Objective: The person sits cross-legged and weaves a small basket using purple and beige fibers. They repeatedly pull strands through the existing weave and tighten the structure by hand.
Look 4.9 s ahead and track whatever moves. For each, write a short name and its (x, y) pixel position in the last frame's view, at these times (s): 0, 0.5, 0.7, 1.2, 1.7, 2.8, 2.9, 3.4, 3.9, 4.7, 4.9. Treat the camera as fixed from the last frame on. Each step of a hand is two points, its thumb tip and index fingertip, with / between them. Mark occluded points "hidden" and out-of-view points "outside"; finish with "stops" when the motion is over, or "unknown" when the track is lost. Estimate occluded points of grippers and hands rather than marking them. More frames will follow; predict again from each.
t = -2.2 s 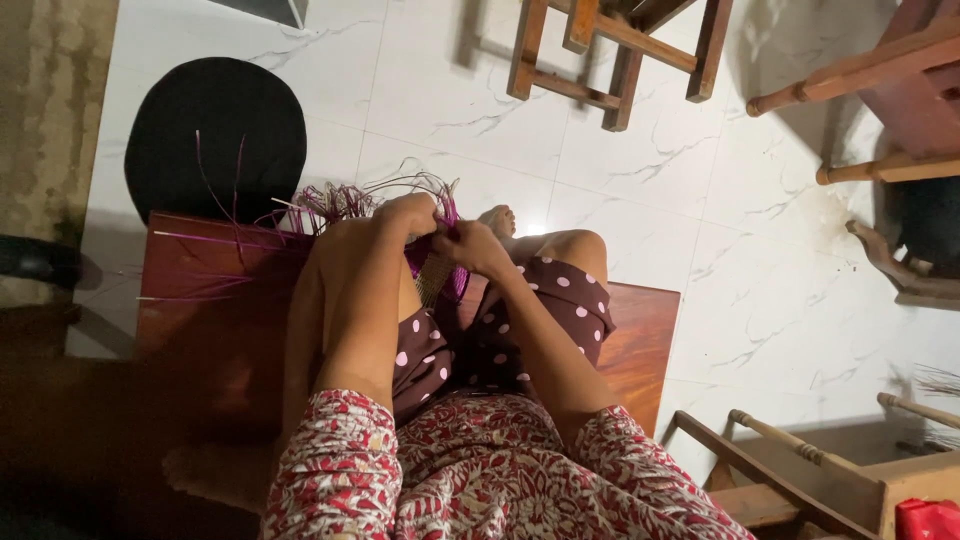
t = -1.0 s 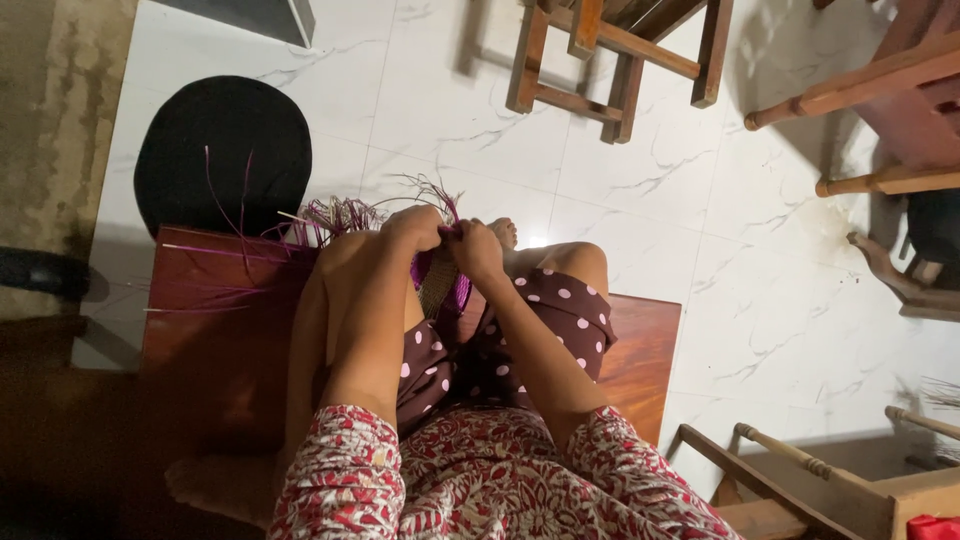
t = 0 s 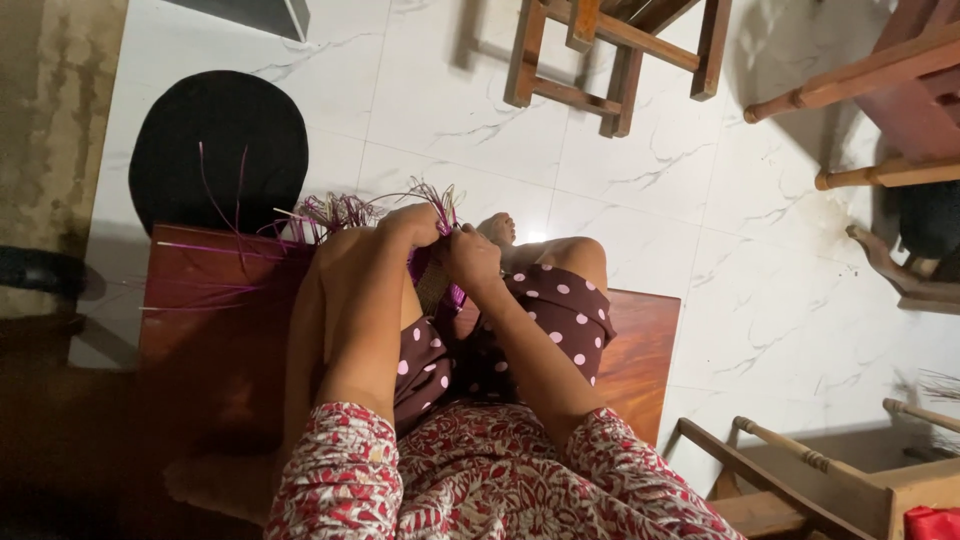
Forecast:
right hand: (437, 250)/(453, 246) (445, 248)/(454, 246) (446, 250)/(454, 246) (445, 251)/(453, 244) (455, 237)/(463, 231) (448, 251)/(457, 239) (450, 249)/(457, 240) (443, 253)/(454, 247) (439, 237)/(451, 243) stops

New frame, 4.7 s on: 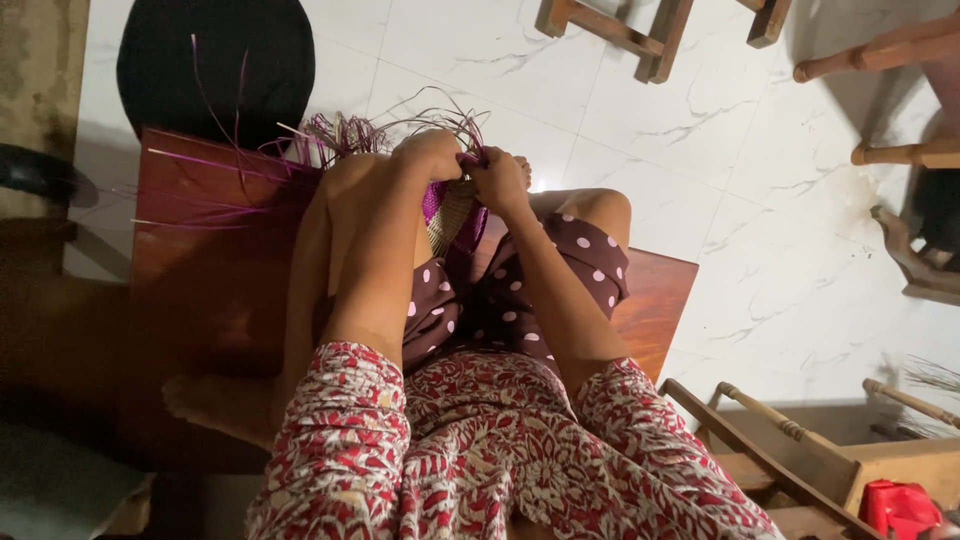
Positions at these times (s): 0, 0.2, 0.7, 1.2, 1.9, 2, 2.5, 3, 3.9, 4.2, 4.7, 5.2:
right hand: (459, 163)/(471, 167) (464, 164)/(474, 168) (466, 187)/(480, 178) (462, 172)/(472, 174) (461, 187)/(476, 177) (464, 187)/(478, 181) (460, 170)/(472, 172) (469, 183)/(481, 190) (475, 176)/(486, 172) (472, 183)/(486, 185) stops

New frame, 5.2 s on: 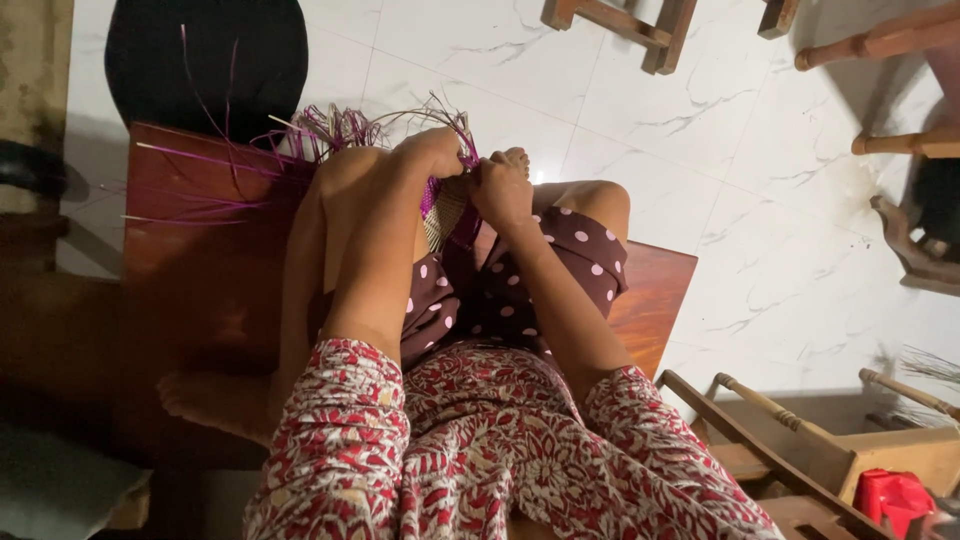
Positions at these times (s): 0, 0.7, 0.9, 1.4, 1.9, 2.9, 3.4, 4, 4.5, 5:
right hand: (467, 180)/(479, 176) (470, 165)/(480, 163) (472, 165)/(479, 162) (463, 157)/(470, 154) (471, 154)/(479, 159) (472, 164)/(483, 174) (473, 162)/(483, 163) (471, 174)/(480, 175) (472, 163)/(482, 178) (476, 161)/(486, 158)

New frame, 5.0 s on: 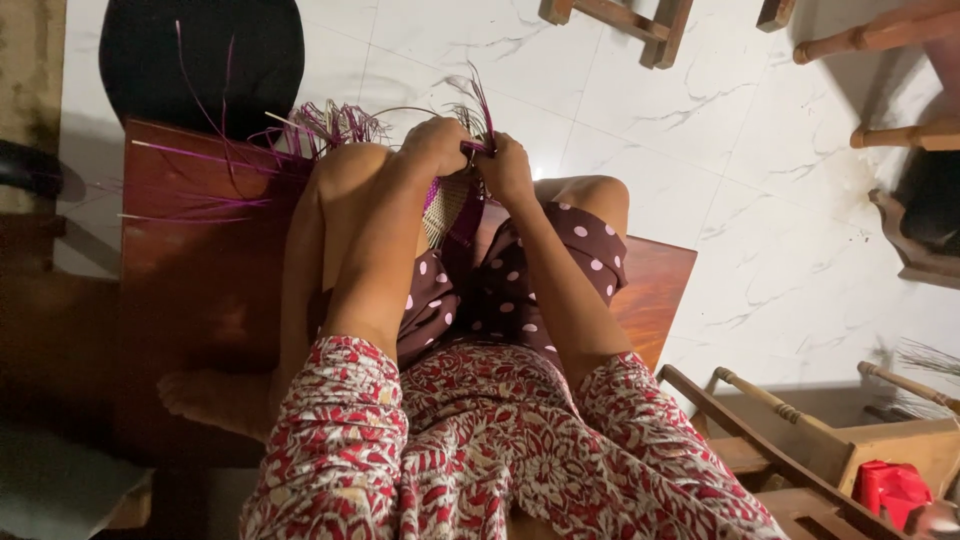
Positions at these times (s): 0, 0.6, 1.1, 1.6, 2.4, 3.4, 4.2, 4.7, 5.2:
left hand: (460, 159)/(464, 159) (460, 161)/(465, 159) (457, 158)/(457, 153) (457, 165)/(459, 158) (460, 154)/(464, 156) (463, 160)/(466, 160) (465, 153)/(467, 156) (471, 146)/(479, 143) (465, 137)/(453, 141)
right hand: (475, 156)/(484, 153) (471, 152)/(479, 154) (469, 177)/(486, 174) (474, 161)/(483, 175) (471, 170)/(485, 171) (473, 164)/(491, 167) (480, 151)/(489, 149) (471, 168)/(488, 171) (452, 165)/(443, 163)

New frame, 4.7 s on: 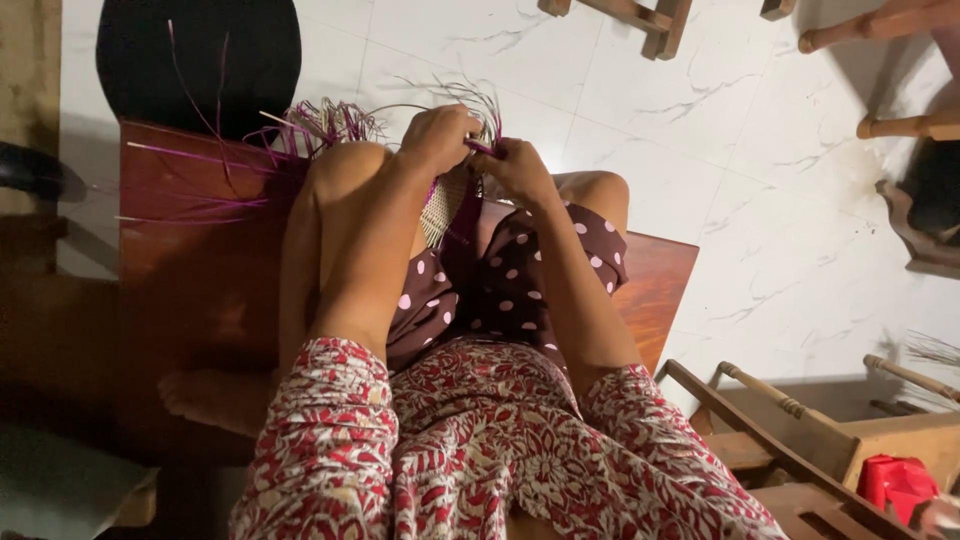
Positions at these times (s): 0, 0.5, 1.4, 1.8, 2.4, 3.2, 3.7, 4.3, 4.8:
left hand: (469, 144)/(477, 141) (463, 135)/(451, 139) (459, 88)/(456, 90) (444, 57)/(444, 58) (457, 84)/(456, 47) (485, 171)/(497, 175) (467, 156)/(482, 155) (482, 152)/(486, 151) (473, 122)/(474, 130)
right hand: (469, 166)/(487, 169) (449, 164)/(441, 162) (496, 203)/(501, 189) (499, 243)/(494, 252) (490, 167)/(473, 176) (508, 175)/(517, 152) (480, 143)/(464, 127) (494, 132)/(491, 133) (473, 145)/(471, 144)

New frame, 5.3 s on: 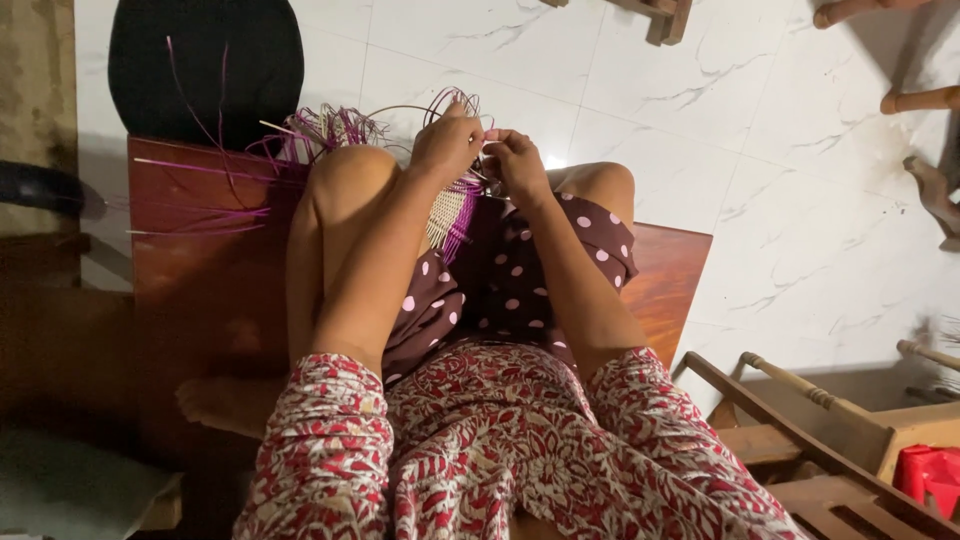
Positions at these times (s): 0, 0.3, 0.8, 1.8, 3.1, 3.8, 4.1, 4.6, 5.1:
left hand: (481, 143)/(479, 145) (486, 135)/(486, 139) (451, 138)/(464, 145) (477, 137)/(467, 150) (475, 143)/(490, 130) (436, 56)/(445, 52) (396, 52)/(398, 37) (372, 43)/(387, 37) (461, 143)/(467, 148)

